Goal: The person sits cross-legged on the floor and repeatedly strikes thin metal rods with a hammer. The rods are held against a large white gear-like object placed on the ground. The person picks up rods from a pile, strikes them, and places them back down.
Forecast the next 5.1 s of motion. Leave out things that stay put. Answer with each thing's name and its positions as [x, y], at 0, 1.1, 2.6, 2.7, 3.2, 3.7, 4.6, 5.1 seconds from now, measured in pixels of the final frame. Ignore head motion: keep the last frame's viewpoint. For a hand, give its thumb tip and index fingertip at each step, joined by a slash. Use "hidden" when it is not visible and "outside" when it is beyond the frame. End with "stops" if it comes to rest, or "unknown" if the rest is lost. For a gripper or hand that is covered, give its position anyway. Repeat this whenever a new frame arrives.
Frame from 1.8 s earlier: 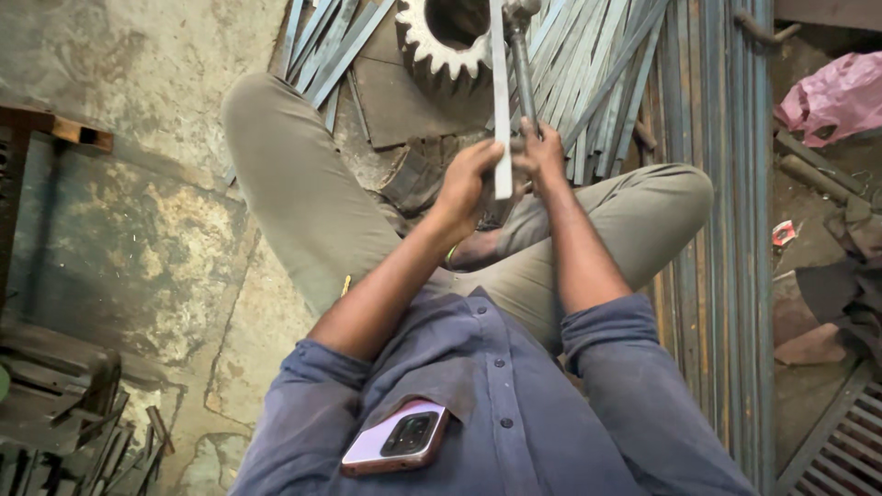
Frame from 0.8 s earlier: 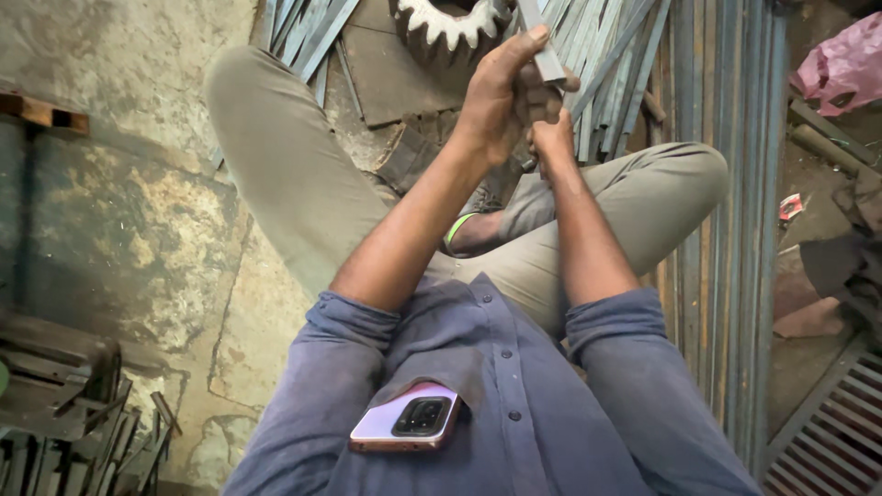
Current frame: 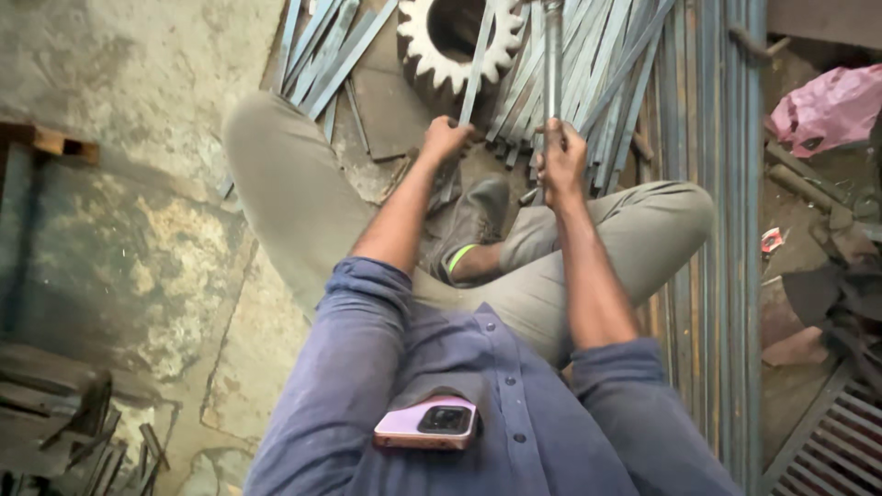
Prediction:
metal-handled hammer: [553, 76] [565, 18] [516, 91] [518, 91] [522, 92] [571, 45] [532, 63] [575, 14]
thin flat metal strip: [482, 41] [472, 55] [463, 100] [472, 91] [492, 43] [478, 66] [473, 84] [475, 87]
left hand: [473, 126]/[465, 134] [455, 140]/[456, 172] [452, 123]/[467, 141] [462, 109]/[478, 122] [482, 48]/[500, 62] [458, 155]/[463, 177] [447, 170]/[446, 185] [446, 174]/[447, 195]
right hand: [553, 122]/[539, 132] [556, 71]/[545, 67] [524, 118]/[506, 131] [525, 119]/[510, 132] [527, 123]/[517, 130] [566, 96]/[550, 94] [533, 96]/[537, 103] [563, 57]/[552, 51]

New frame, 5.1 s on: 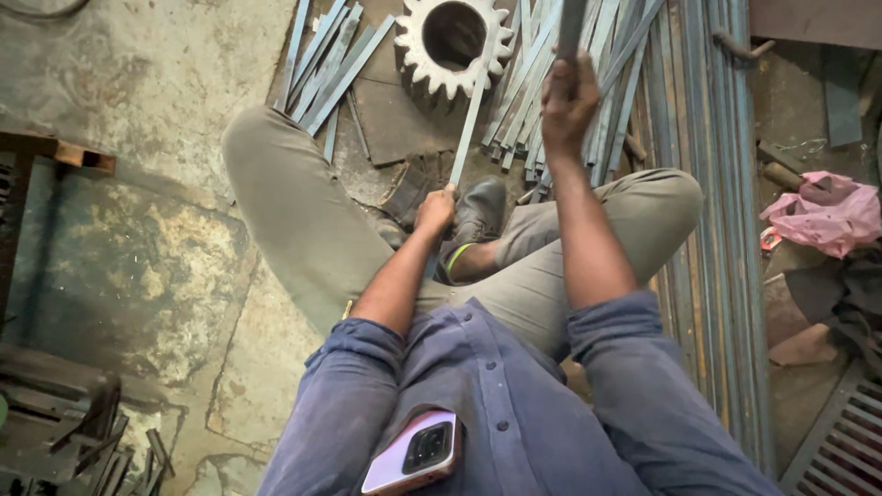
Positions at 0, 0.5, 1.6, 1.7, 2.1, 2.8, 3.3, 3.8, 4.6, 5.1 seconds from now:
metal-handled hammer: [571, 28] [520, 88] hidden hidden [525, 87] [667, 36] [574, 20] [538, 74] [527, 87] [528, 90]
thin flat metal strip: [477, 99] [468, 77] [509, 55] [510, 58] [489, 102] [475, 56] [478, 67] [471, 77] [504, 78] [517, 62]
left hand: [450, 184]/[452, 204] [452, 162]/[459, 174] [494, 51]/[529, 60] [493, 50]/[534, 57] [484, 130]/[506, 146] [448, 125]/[448, 145] [442, 149]/[441, 170] [434, 157]/[430, 175] [499, 106]/[522, 112] [505, 70]/[539, 77]
right hand: [560, 67]/[549, 63] [527, 124]/[535, 131] [526, 135]/[524, 145] [526, 136]/[523, 145] [536, 113]/[525, 144] [631, 91]/[590, 74] [571, 68]/[554, 93] [528, 128]/[544, 133] [525, 143]/[533, 137] [530, 134]/[534, 133]

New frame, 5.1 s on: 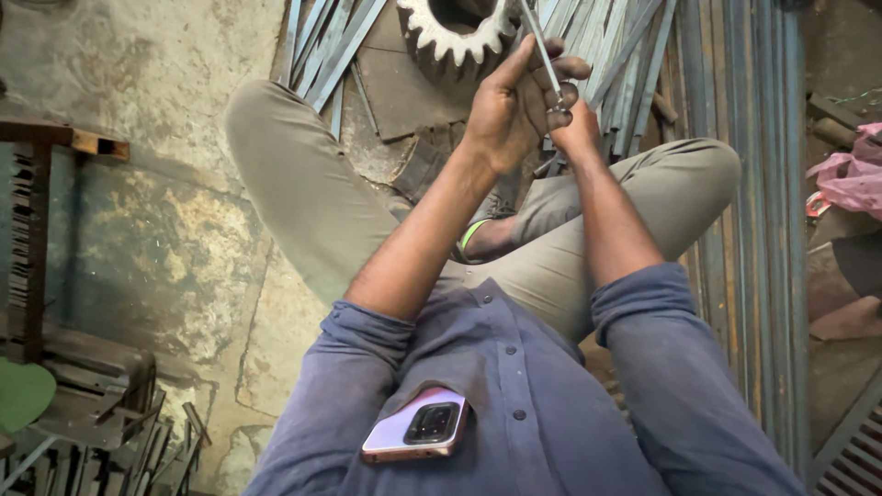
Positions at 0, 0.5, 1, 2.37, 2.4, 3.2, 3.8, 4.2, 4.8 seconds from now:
metal-handled hammer: [550, 59] [551, 63] [573, 42] [536, 61] [533, 60] [537, 53] hidden hidden [547, 66]
thin flat metal strip: [535, 30] [507, 38] [490, 32] [483, 41] [482, 43] [508, 20] [522, 17] [523, 25] [477, 39]
left hand: [521, 40]/[560, 46] [501, 70]/[530, 85] [470, 115]/[473, 131] [468, 138]/[473, 154] [468, 140]/[474, 154] [502, 71]/[541, 73] [516, 44]/[551, 73] [521, 48]/[550, 67] [460, 130]/[455, 144]
right hand: [552, 107]/[557, 105] [541, 122]/[546, 116] [546, 97]/[558, 97] [540, 127]/[550, 118] [539, 128]/[548, 119] [529, 120]/[548, 105] [535, 108]/[539, 97] [533, 108]/[540, 105] [532, 128]/[541, 123]

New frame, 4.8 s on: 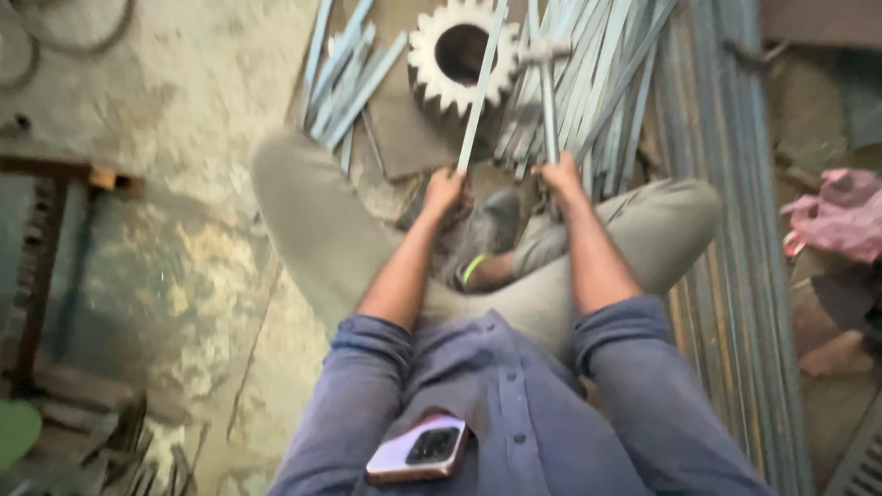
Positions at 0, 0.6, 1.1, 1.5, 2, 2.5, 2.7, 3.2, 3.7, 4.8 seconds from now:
metal-handled hammer: [549, 113] [543, 133] [543, 133] [543, 133] [543, 133] [543, 133] [543, 133] [533, 135] [539, 143] [521, 146]
thin flat metal strip: [482, 85] [493, 52] [537, 49] [553, 73] [503, 50] [473, 76] [473, 75] [473, 95] [514, 52] [481, 73]
left hand: [464, 168]/[459, 180] [473, 132]/[472, 150] [506, 133]/[507, 152] [503, 170]/[500, 188] [471, 141]/[463, 159] [452, 154]/[445, 173] [452, 151]/[444, 164] [464, 196]/[469, 208] [516, 97]/[539, 105] [460, 135]/[458, 146]
right hand: [533, 167]/[541, 163] [729, 98]/[747, 85] [678, 189]/[670, 200] [662, 176]/[657, 187] [670, 237]/[664, 244] [833, 109]/[842, 111] [614, 1]/outside [512, 183]/[515, 175] [512, 169]/[507, 161] [521, 162]/[513, 169]

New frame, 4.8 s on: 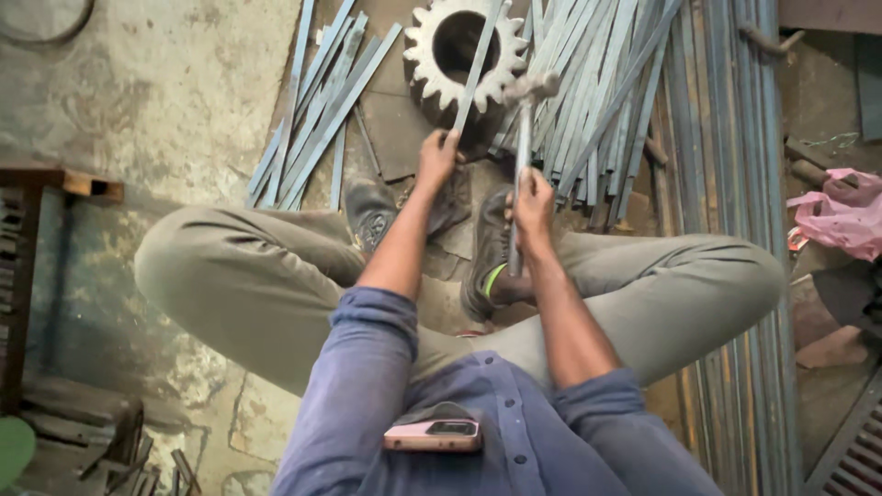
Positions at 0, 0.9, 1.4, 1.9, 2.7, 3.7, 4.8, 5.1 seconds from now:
metal-handled hammer: [524, 158] [578, 31] [509, 87] [516, 100] [528, 109] hidden [616, 45] [518, 86]
thin flat metal strip: [477, 66] [476, 90] [461, 95] [468, 64] [473, 83] [542, 65] [486, 59] [479, 71]
left hand: [457, 134]/[454, 144] [453, 171]/[450, 177] [439, 170]/[435, 177] [446, 143]/[438, 149] [451, 173]/[451, 189] [539, 96]/[560, 105] [467, 141]/[469, 159] [462, 146]/[461, 173]
right hand: [522, 169]/[513, 175] [571, 61]/[564, 43] [513, 106]/[516, 113] [526, 113]/[524, 124] [532, 126]/[525, 136] [523, 142]/[529, 119] [600, 95]/[583, 71] [520, 105]/[524, 106]

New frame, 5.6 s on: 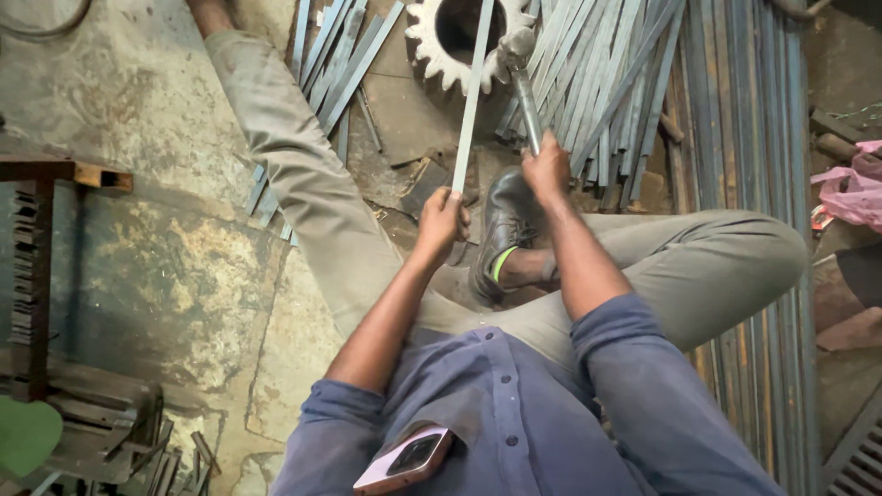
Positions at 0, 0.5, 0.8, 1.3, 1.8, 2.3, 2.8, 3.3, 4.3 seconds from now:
metal-handled hammer: [526, 103] [536, 97] [542, 93] [555, 84] [539, 90] [559, 67] [540, 86] [543, 94] [548, 99]
thin flat metal strip: [474, 90] [522, 61] [529, 60] [483, 85] [502, 63] [495, 88] [484, 96] [528, 84] [492, 105]
left hand: [458, 191]/[464, 200] [522, 94]/[544, 107] [523, 77]/[557, 93] [474, 174]/[483, 181] [487, 113]/[490, 141] [470, 175]/[473, 199] [455, 209]/[465, 224] [522, 158]/[551, 164] [490, 143]/[495, 152]
right hand: [524, 149]/[540, 139] [523, 138]/[536, 123] [519, 130]/[539, 116] [556, 105]/[545, 135] [548, 111]/[541, 133] [555, 94]/[546, 107] [540, 110]/[547, 134] [540, 116]/[535, 141] [557, 105]/[544, 139]

